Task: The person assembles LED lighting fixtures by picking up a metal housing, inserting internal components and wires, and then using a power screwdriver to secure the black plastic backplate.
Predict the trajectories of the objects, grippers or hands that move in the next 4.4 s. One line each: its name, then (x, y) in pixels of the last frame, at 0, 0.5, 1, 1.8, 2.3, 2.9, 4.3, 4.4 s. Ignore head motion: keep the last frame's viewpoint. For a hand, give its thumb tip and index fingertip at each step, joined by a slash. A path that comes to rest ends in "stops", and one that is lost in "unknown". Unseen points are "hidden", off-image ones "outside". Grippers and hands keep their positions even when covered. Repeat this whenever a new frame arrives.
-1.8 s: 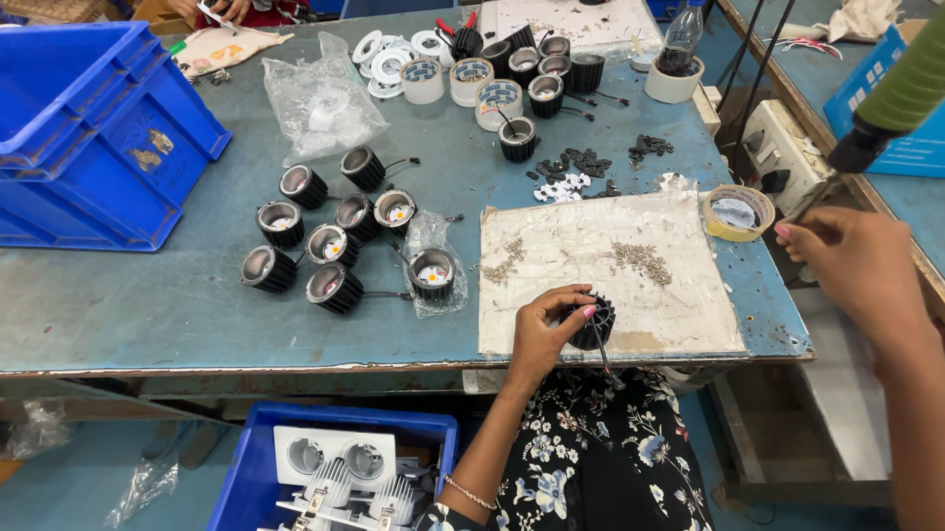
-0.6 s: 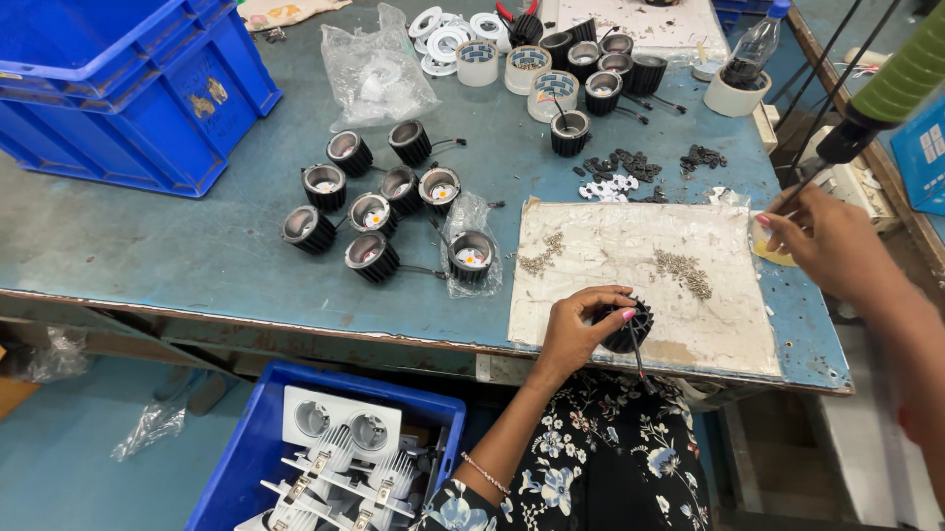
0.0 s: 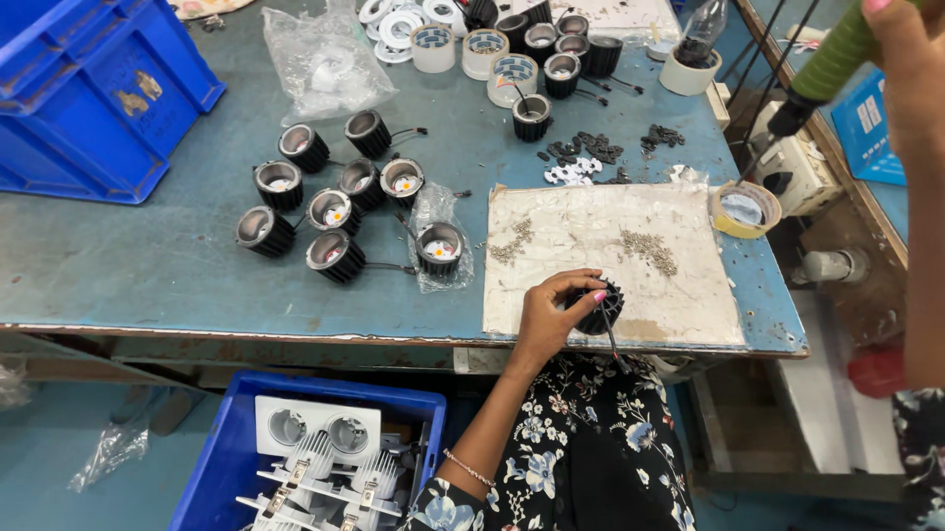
green electric screwdriver: (836, 62) (803, 134) (724, 142) (706, 141) (705, 141) (698, 120) (727, 134) (725, 134)
right hand: (882, 21)/(863, 17) (854, 77)/(789, 99) (774, 120)/(711, 149) (728, 140)/(677, 154) (733, 134)/(678, 156) (696, 129)/(658, 154) (756, 128)/(695, 150) (751, 127)/(691, 151)

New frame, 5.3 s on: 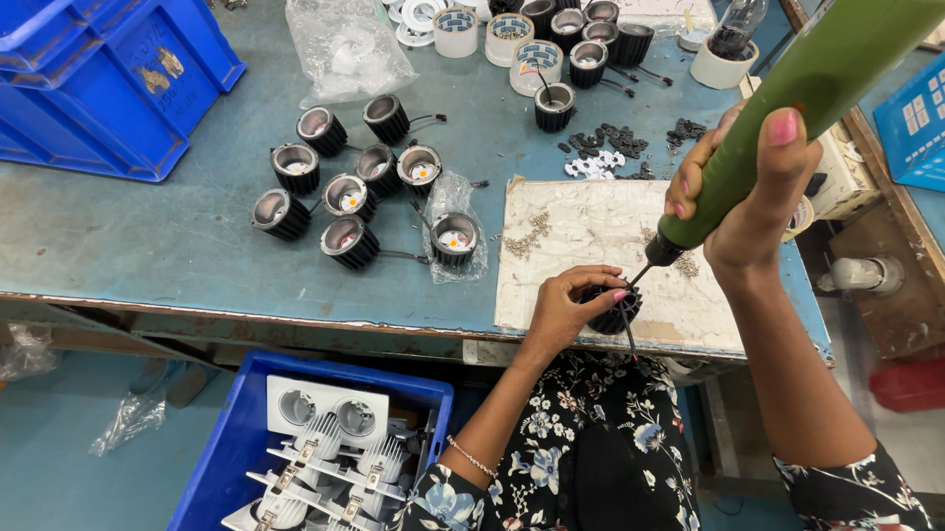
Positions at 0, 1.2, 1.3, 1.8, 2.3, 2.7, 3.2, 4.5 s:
green electric screwdriver: (760, 136) (745, 138) (739, 135) (743, 134) (745, 132) (758, 125) (759, 126) (774, 135)
left hand: (620, 296)/(622, 285) (620, 294)/(621, 285) (619, 293)/(621, 284) (620, 295)/(620, 286) (620, 295)/(621, 285) (617, 301)/(618, 279) (622, 330)/(616, 289) (623, 329)/(617, 290)
right hand: (786, 126)/(720, 152) (762, 126)/(705, 160) (752, 124)/(695, 156) (757, 122)/(696, 159) (759, 123)/(698, 155) (779, 114)/(712, 154) (780, 116)/(711, 158) (793, 145)/(737, 132)

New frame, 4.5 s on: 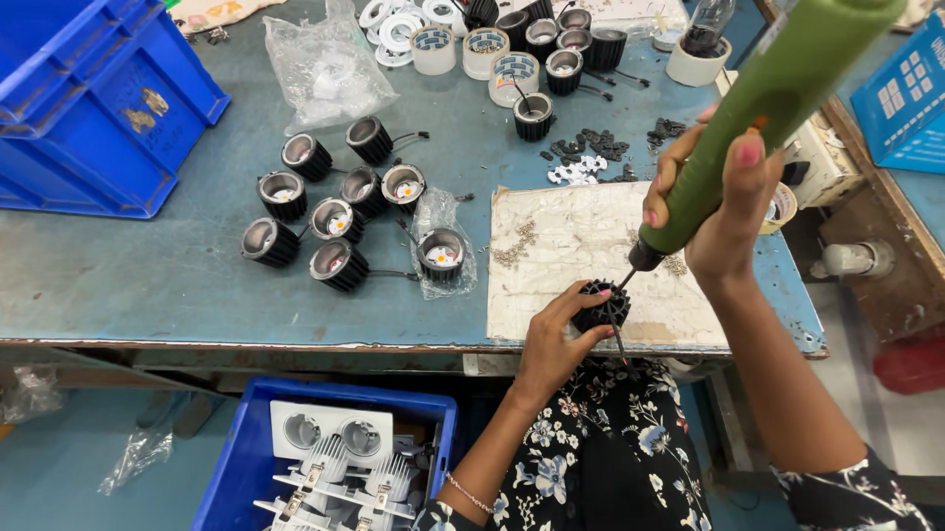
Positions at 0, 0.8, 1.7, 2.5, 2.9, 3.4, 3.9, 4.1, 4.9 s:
green electric screwdriver: (735, 139) (713, 137) (697, 130) (719, 133) (892, 138) outside outside outside (931, 283)
left hand: (613, 334)/(605, 295) (615, 334)/(606, 293) (615, 335)/(606, 299) (617, 332)/(607, 293) (603, 319)/(594, 272) (661, 266)/(660, 263) (667, 259)/(665, 260) (696, 285)/(692, 281) (674, 348)/(667, 310)
right hand: (751, 150)/(701, 136) (752, 135)/(678, 165) (716, 132)/(650, 171) (753, 142)/(665, 168) outside/(838, 153) outside outside outside outside

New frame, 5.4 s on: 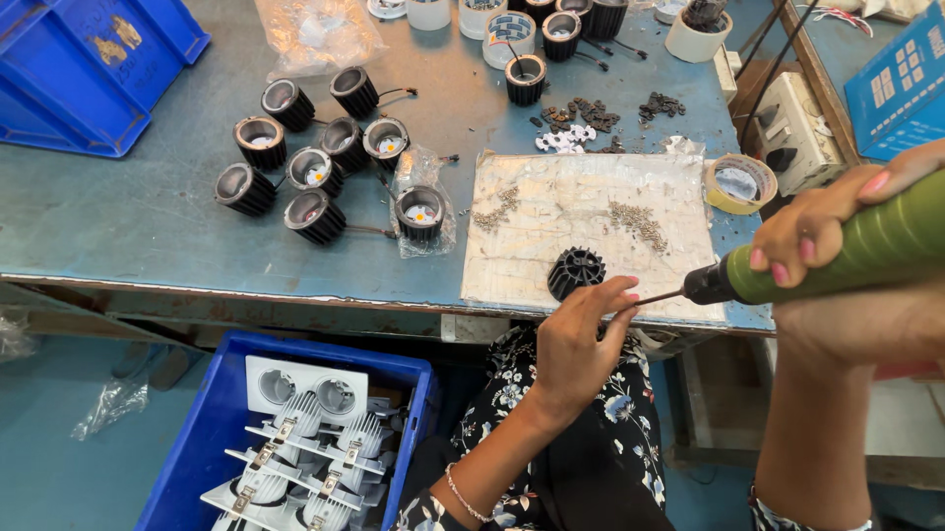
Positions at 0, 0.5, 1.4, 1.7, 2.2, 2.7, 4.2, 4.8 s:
green electric screwdriver: (853, 248) (759, 135) (705, 134) (698, 136) (672, 130) (658, 128) (664, 140) (661, 131)
left hand: (634, 310)/(629, 279) (572, 298)/(562, 232) (582, 294)/(571, 256) (583, 295)/(572, 257) (591, 300)/(572, 240) stops
right hand: outside/(858, 223) (875, 140)/(739, 130) (810, 132)/(700, 132) (800, 130)/(690, 131) (753, 116)/(662, 133) (732, 121)/(651, 133) (630, 119)/(685, 95) (615, 124)/(649, 113)

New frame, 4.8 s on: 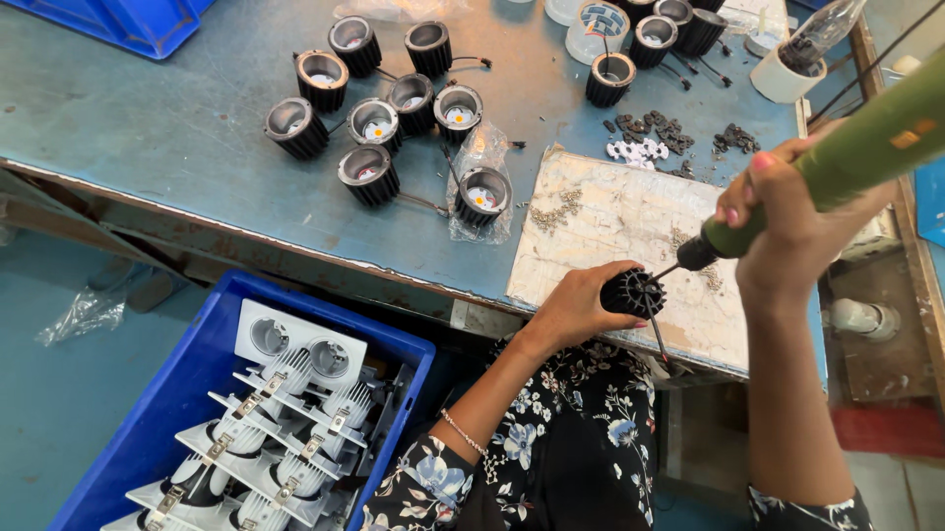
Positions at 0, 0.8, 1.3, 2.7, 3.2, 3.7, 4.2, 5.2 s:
green electric screwdriver: (820, 177) (845, 184) (862, 196) (860, 174) (927, 184) outside outside outside
black finned LED housing with wire: (632, 294) (633, 293) (632, 292) (633, 299) (647, 313) stops
left hand: (642, 327)/(637, 268) (643, 325)/(637, 266) (644, 325)/(637, 267) (647, 299)/(652, 273) (667, 295)/(658, 291) (650, 280)/(652, 274) (653, 288)/(656, 273) (650, 193)/(632, 188)
right hand: (767, 157)/(808, 155) (846, 163)/(845, 156) outside/(851, 187) outside/(823, 188) outside/(903, 184) outside outside outside

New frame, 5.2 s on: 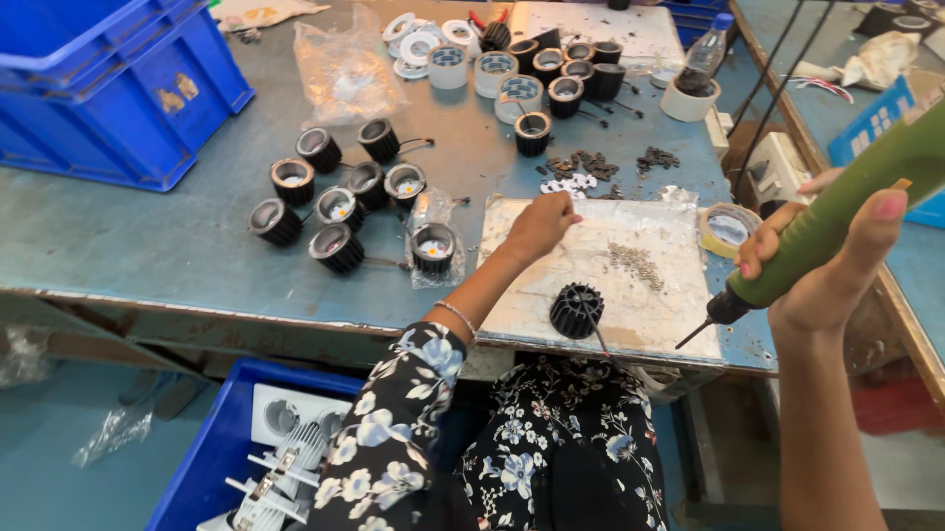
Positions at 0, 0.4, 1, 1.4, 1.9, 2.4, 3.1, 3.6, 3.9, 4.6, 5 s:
green electric screwdriver: (836, 209) (905, 224) (923, 236) (925, 240) (925, 223) (889, 235) (821, 242) (812, 221) (764, 173) (697, 143) (692, 142)
left hand: (579, 218)/(565, 217) (626, 231)/(630, 233) (644, 255)/(644, 255) (657, 237)/(658, 234) (657, 290)/(632, 287) (636, 348)/(624, 342) (629, 341)/(613, 338) (614, 332)/(612, 331) (599, 302)/(595, 294) (561, 304)/(595, 294) (565, 324)/(587, 275)
right hand: (899, 221)/(808, 210) outside/(856, 240) outside/(848, 267) outside/(840, 268) outside/(861, 247) outside/(833, 243) (934, 270)/(788, 247) (922, 245)/(771, 229) (837, 195)/(726, 183) (720, 144)/(662, 160) (708, 144)/(653, 157)

